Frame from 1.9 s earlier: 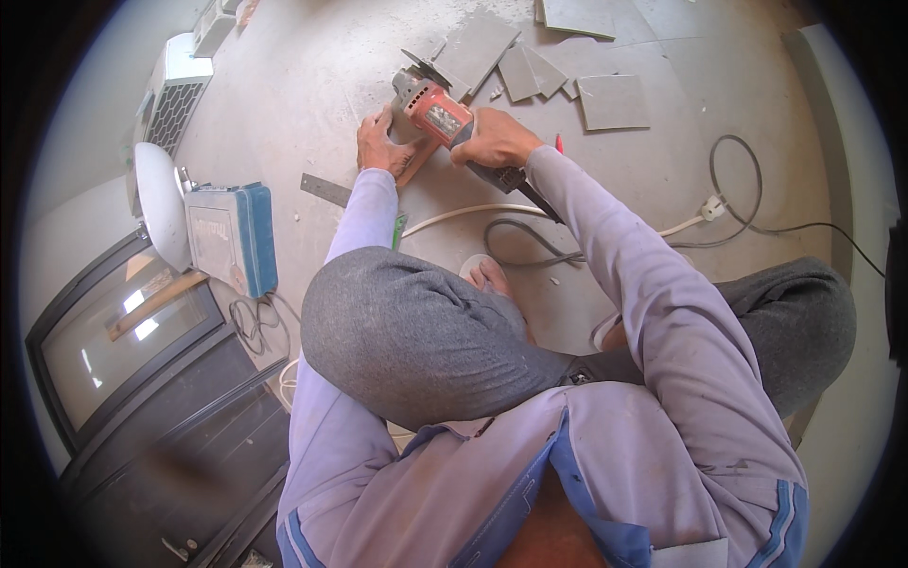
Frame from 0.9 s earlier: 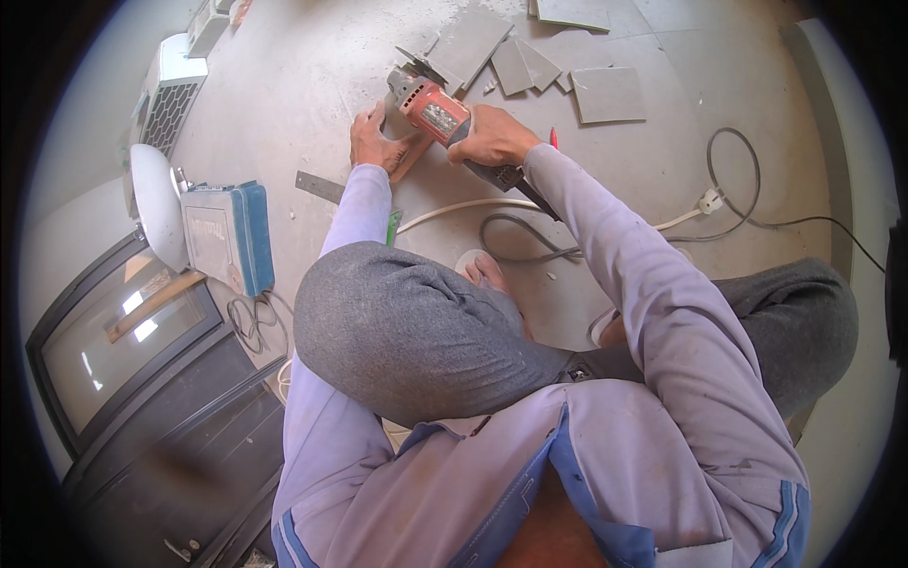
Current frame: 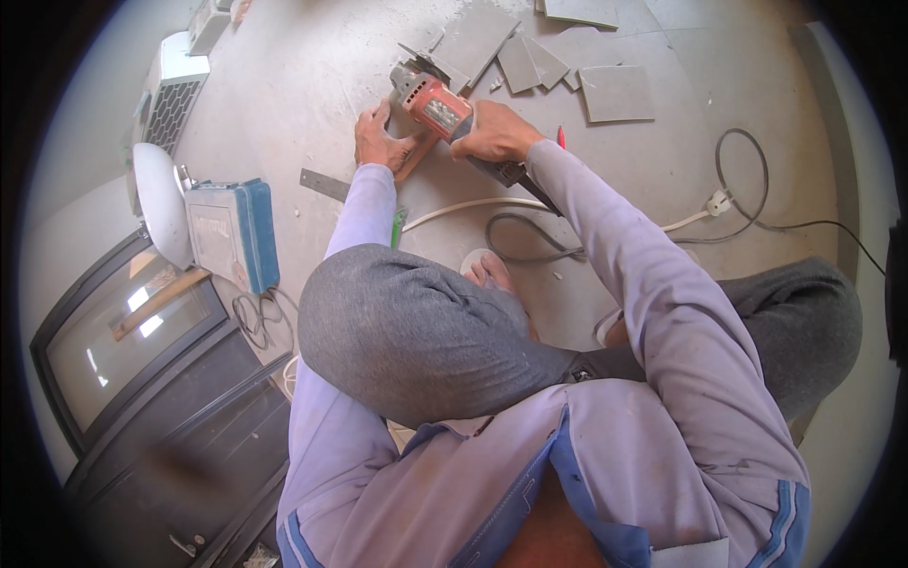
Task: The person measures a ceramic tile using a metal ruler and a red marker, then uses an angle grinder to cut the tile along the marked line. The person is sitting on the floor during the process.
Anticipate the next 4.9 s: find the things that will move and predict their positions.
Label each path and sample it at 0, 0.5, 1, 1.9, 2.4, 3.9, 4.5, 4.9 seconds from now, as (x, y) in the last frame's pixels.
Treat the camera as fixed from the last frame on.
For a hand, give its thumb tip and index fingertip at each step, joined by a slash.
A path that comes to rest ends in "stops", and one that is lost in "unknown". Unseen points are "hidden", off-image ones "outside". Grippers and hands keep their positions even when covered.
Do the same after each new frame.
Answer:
red and black angle grinder: (444, 114) (449, 117) (454, 121) (462, 128) (463, 129) (458, 124) (465, 129) (466, 130)
right hand: (459, 157)/(465, 129) (464, 163)/(474, 136) (470, 165)/(481, 143) (478, 172)/(488, 149) (480, 173)/(493, 157) (475, 171)/(488, 149) (482, 175)/(494, 151) (483, 177)/(497, 159)

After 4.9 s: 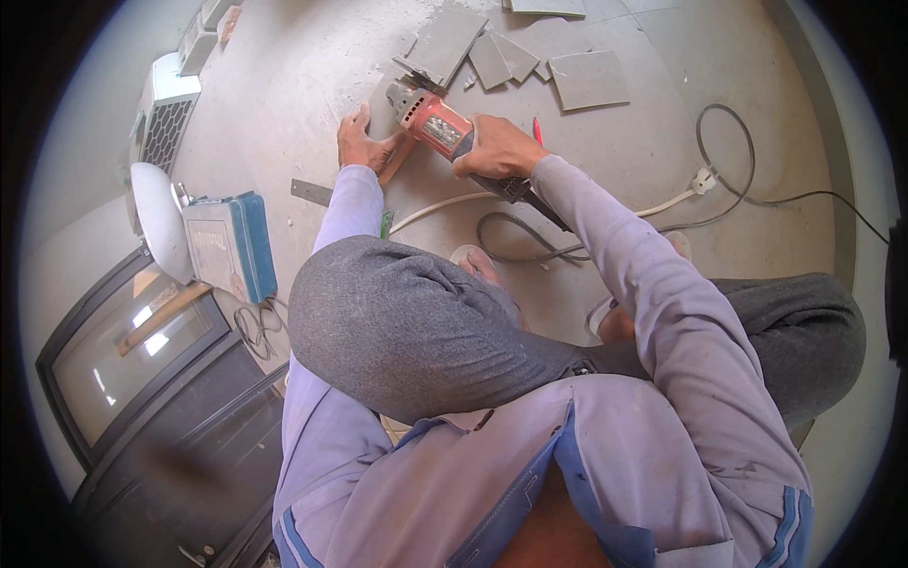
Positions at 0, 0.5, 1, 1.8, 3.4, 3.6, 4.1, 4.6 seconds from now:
red and black angle grinder: (444, 129) (441, 127) (437, 125) (431, 122) (440, 126) (426, 122) (421, 118) (419, 117)
right hand: (463, 173)/(477, 155) (460, 171)/(471, 150) (455, 168)/(469, 153) (449, 162)/(462, 145) (459, 170)/(471, 153) (446, 166)/(456, 138) (436, 158)/(442, 126) (435, 158)/(443, 124)

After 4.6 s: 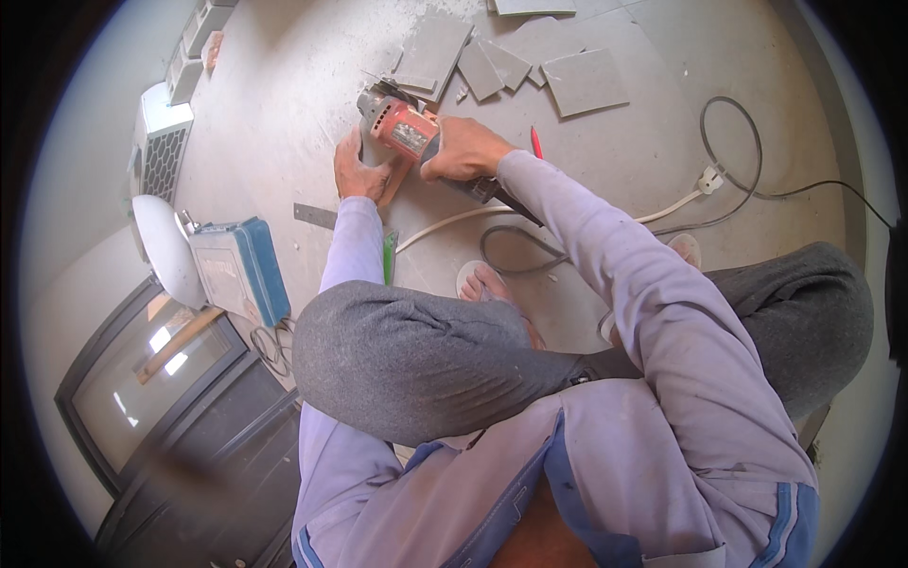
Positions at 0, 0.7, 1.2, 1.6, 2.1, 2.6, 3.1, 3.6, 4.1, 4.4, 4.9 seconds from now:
red and black angle grinder: (411, 136) (435, 138) (489, 23) (463, 53) (422, 100) (397, 140) (389, 147) (396, 145) (402, 139) (407, 131) (412, 128)
gray rectangular ceramic tile piece: (376, 143) (384, 135) (385, 117) (371, 133) (425, 128) (418, 133) (422, 131) stops
left hand: (401, 157)/(358, 127) (418, 155)/(372, 123) (404, 147)/(370, 129) (351, 153)/(388, 130) (428, 142)/(437, 137) (437, 147)/(439, 139) (440, 145)/(441, 141) stops
right hand: (431, 178)/(438, 140) (453, 182)/(462, 152) (491, 48)/(485, 41) (457, 72)/(463, 73) (436, 113)/(437, 129) (397, 146)/(413, 162) (395, 158)/(410, 168) (403, 157)/(416, 167) (407, 155)/(419, 154) (411, 146)/(425, 152) (418, 139)/(430, 153)

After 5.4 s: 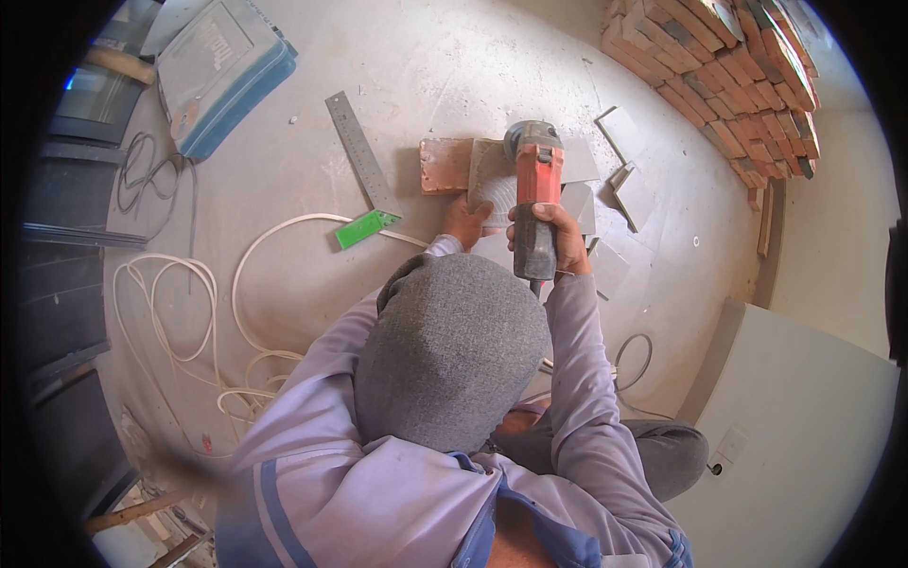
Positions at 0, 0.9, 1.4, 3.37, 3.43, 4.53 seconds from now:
red and black angle grinder: (538, 193) (552, 199) (557, 202) (515, 194) (516, 194) (526, 197)
right hand: (540, 206)/(516, 211) (552, 215)/(533, 210) (556, 219)/(536, 214) (516, 214)/(497, 211) (517, 215)/(497, 212) (526, 215)/(509, 212)

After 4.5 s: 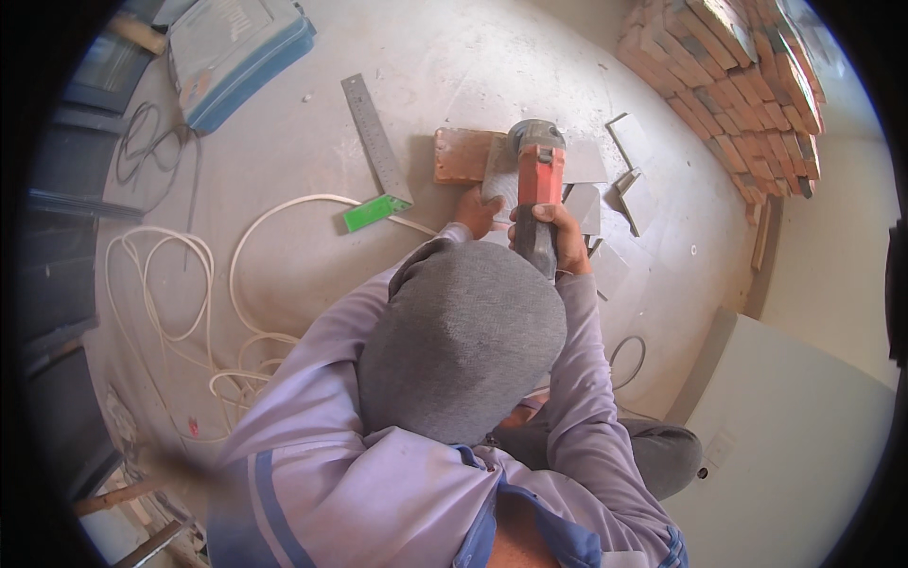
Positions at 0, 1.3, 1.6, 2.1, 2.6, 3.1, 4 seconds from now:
red and black angle grinder: (538, 193) (554, 194) (584, 206) (627, 221) (584, 220) (572, 220) (573, 221)
gray rectangular ceramic tile piece: (504, 176) (508, 178) (505, 181) (503, 149) (508, 156) (500, 176) (501, 179)
left hand: (502, 199)/(499, 190) (502, 199)/(497, 192) (499, 198)/(492, 189) (485, 155)/(473, 122) (496, 192)/(483, 128) (497, 202)/(457, 160) (503, 212)/(482, 204)
right hand: (538, 211)/(520, 207) (554, 205)/(527, 211) (585, 216)/(560, 211) (618, 226)/(613, 217) (580, 228)/(573, 215) (563, 232)/(560, 219) (563, 237)/(562, 221)

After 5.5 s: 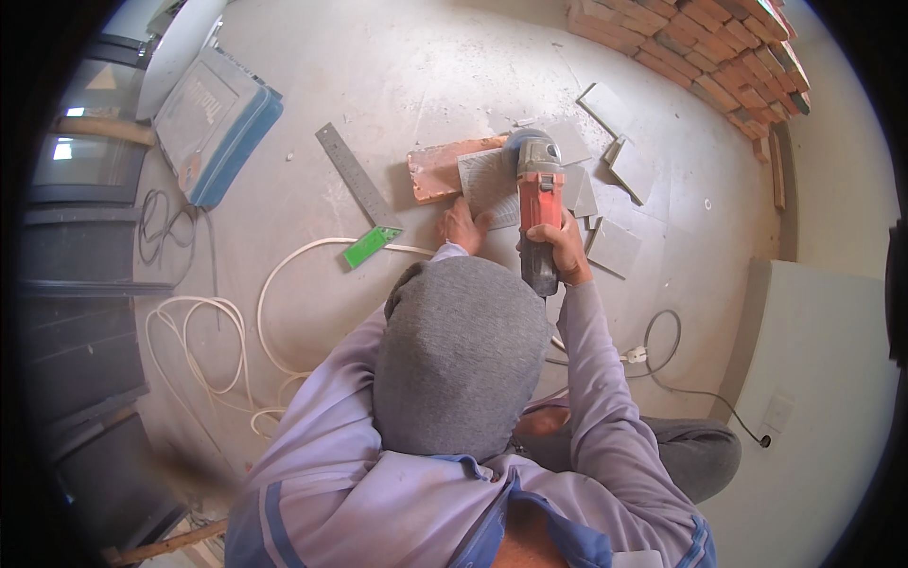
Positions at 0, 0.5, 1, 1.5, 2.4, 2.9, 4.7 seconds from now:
red and black angle grinder: (541, 207) (542, 209) (545, 211) (544, 209) (538, 206) (546, 201) (509, 205)
right hand: (533, 233)/(533, 212) (536, 233)/(536, 212) (542, 232)/(538, 212) (540, 231)/(540, 213) (531, 232)/(532, 207) (539, 226)/(539, 207) (506, 236)/(507, 212)

